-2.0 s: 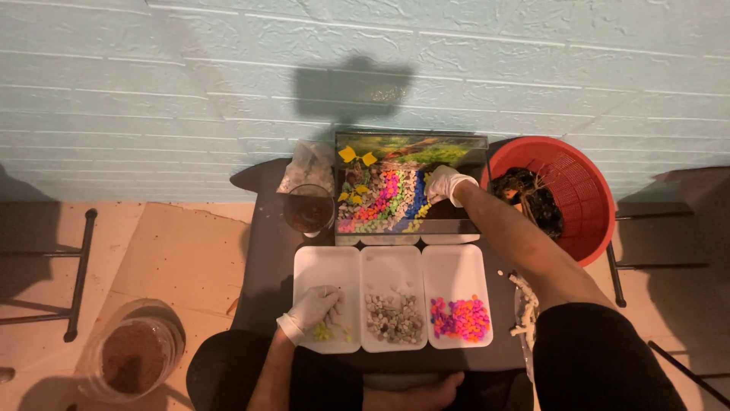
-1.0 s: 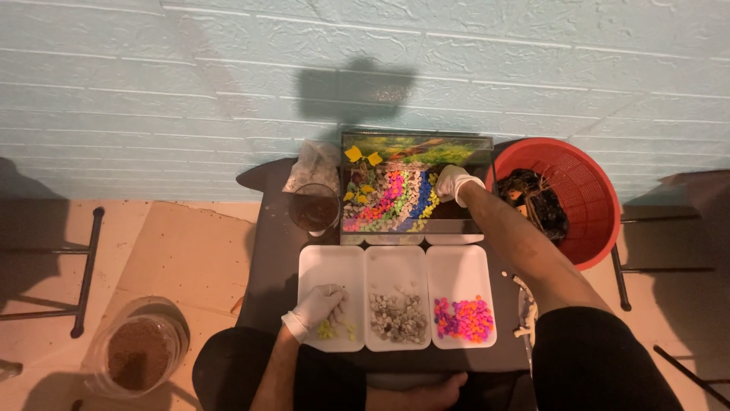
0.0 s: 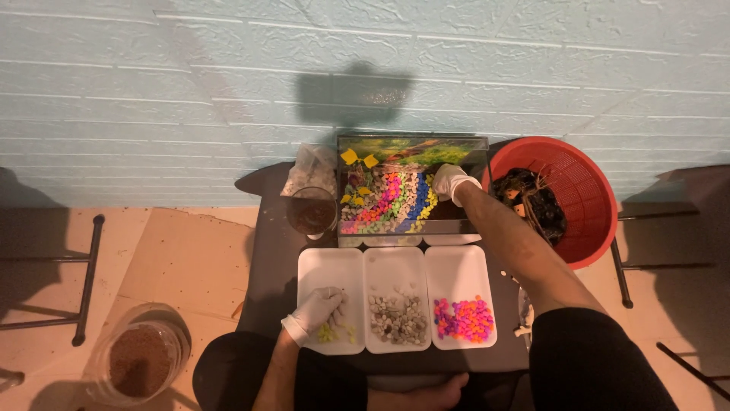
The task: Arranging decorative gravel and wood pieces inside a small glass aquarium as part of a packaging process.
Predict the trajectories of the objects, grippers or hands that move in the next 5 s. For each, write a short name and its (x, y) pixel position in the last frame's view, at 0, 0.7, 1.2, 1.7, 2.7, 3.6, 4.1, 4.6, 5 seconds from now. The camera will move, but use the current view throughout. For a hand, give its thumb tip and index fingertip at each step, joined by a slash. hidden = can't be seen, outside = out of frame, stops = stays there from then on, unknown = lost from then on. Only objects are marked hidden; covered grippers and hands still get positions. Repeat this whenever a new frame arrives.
left hand: (340, 296)/(346, 307) (337, 299)/(346, 304) (338, 298)/(341, 288) (341, 286)/(345, 284) (330, 284)/(340, 280) (329, 287)/(340, 280) (328, 286)/(338, 278) (330, 281)/(337, 279) (350, 278)/(354, 292)
right hand: (445, 201)/(453, 195) (448, 196)/(454, 196) (444, 196)/(443, 191) (444, 172)/(440, 171) (348, 327)/(341, 317) (337, 313)/(334, 313) (339, 312)/(335, 315) (331, 318)/(331, 309) (330, 300)/(329, 294)

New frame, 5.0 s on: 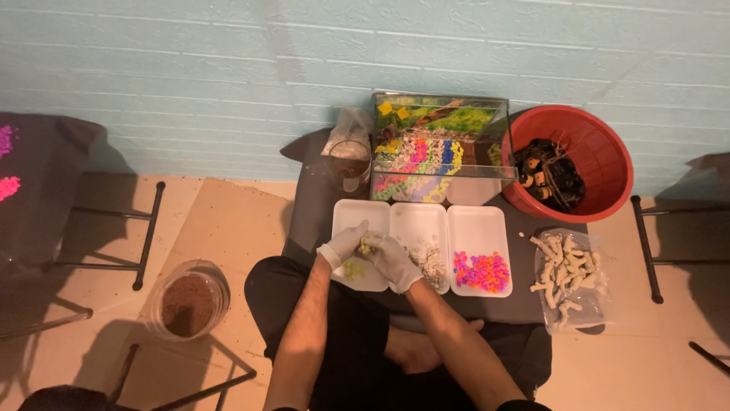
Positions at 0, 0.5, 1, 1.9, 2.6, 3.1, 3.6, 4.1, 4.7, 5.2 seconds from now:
handful of yellow-green pebbles: (366, 245) (406, 204) (442, 165) hidden hidden hidden hidden hidden hidden (444, 186)
left hand: (377, 222)/(380, 239) (370, 240)/(372, 238) (367, 242)/(374, 243) stops
right hand: (358, 241)/(357, 237) (400, 201)/(397, 195) (442, 170)/(437, 163) (426, 184)/(424, 190) (427, 184)/(425, 190) (437, 189)/(433, 190) (439, 190)/(436, 192) (445, 186)/(443, 189) (447, 185)/(443, 187) (444, 178)/(445, 176)

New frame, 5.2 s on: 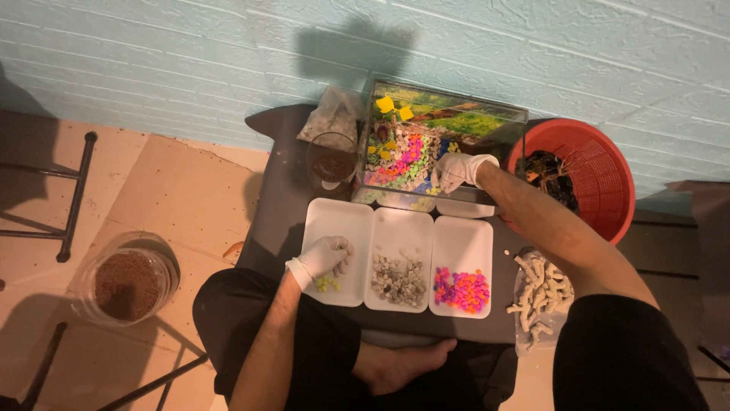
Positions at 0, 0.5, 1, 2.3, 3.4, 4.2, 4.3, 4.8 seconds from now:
handful of yellow-green pebbles: hidden hidden hidden hidden (374, 248) (455, 160) (453, 159) (446, 157)
left hand: (345, 253)/(352, 253) (344, 253)/(351, 254) (345, 252)/(351, 255) (346, 244)/(354, 242) (348, 232)/(350, 228) (353, 238)/(350, 235) (351, 239)/(349, 236) (346, 244)/(344, 242)
right hand: (436, 184)/(437, 180) (438, 185)/(438, 178) (437, 184)/(435, 184) (471, 157)/(464, 142) (380, 250)/(373, 240) (452, 155)/(446, 154) (451, 162)/(446, 161) (449, 188)/(449, 185)

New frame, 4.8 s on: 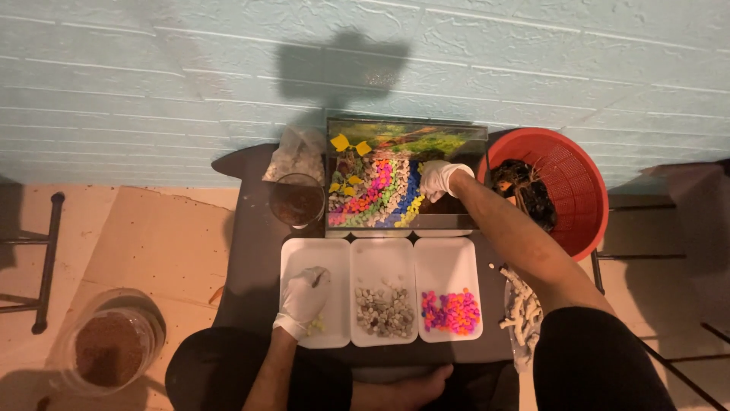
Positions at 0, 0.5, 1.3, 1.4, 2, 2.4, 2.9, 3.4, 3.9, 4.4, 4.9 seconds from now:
right hand: (428, 201)/(428, 198) (427, 194)/(421, 193) (432, 195)/(432, 188) (432, 196)/(431, 189) (431, 198)/(434, 186) (432, 194)/(436, 182) (426, 179)/(426, 183) (435, 173)/(438, 177) (436, 182)/(443, 171) (434, 180)/(437, 177) (428, 168)/(424, 169)

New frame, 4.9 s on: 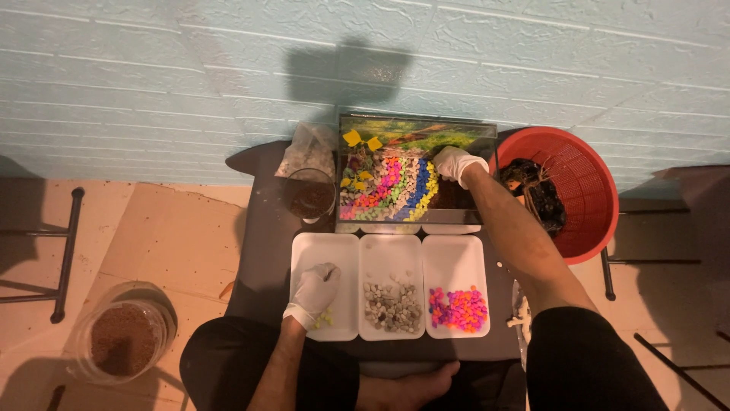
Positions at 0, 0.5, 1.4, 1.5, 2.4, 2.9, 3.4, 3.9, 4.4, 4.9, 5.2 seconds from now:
handful of yellow-green pebbles: hidden hidden (321, 319) (321, 319) (321, 319) hidden hidden hidden (328, 308) (379, 285) (441, 184)
left hand: (340, 273)/(339, 270) (338, 275)/(337, 273) (336, 267)/(336, 264) (336, 264)/(336, 261) (329, 256)/(329, 253) stops
right hand: (436, 171)/(433, 173) (439, 169)/(435, 168) (439, 154)/(432, 154) (440, 157)/(434, 152) (337, 322)/(335, 302) (315, 305)/(314, 293) (316, 309)/(318, 312) (319, 295)/(319, 295) (323, 304)/(319, 297) (381, 284)/(364, 282) (441, 175)/(439, 178)

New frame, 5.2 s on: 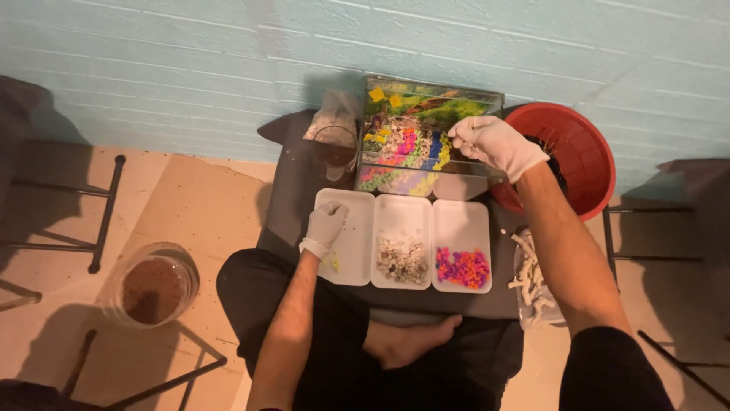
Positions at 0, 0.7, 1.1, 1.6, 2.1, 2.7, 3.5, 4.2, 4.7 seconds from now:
right hand: (453, 131)/(451, 134) (420, 177)/(415, 175) (427, 174)/(423, 177) (409, 182)/(405, 184) (407, 183)/(405, 182) (413, 182)/(411, 181) (418, 177)/(415, 178) (430, 176)/(427, 175) (427, 174)/(426, 171)

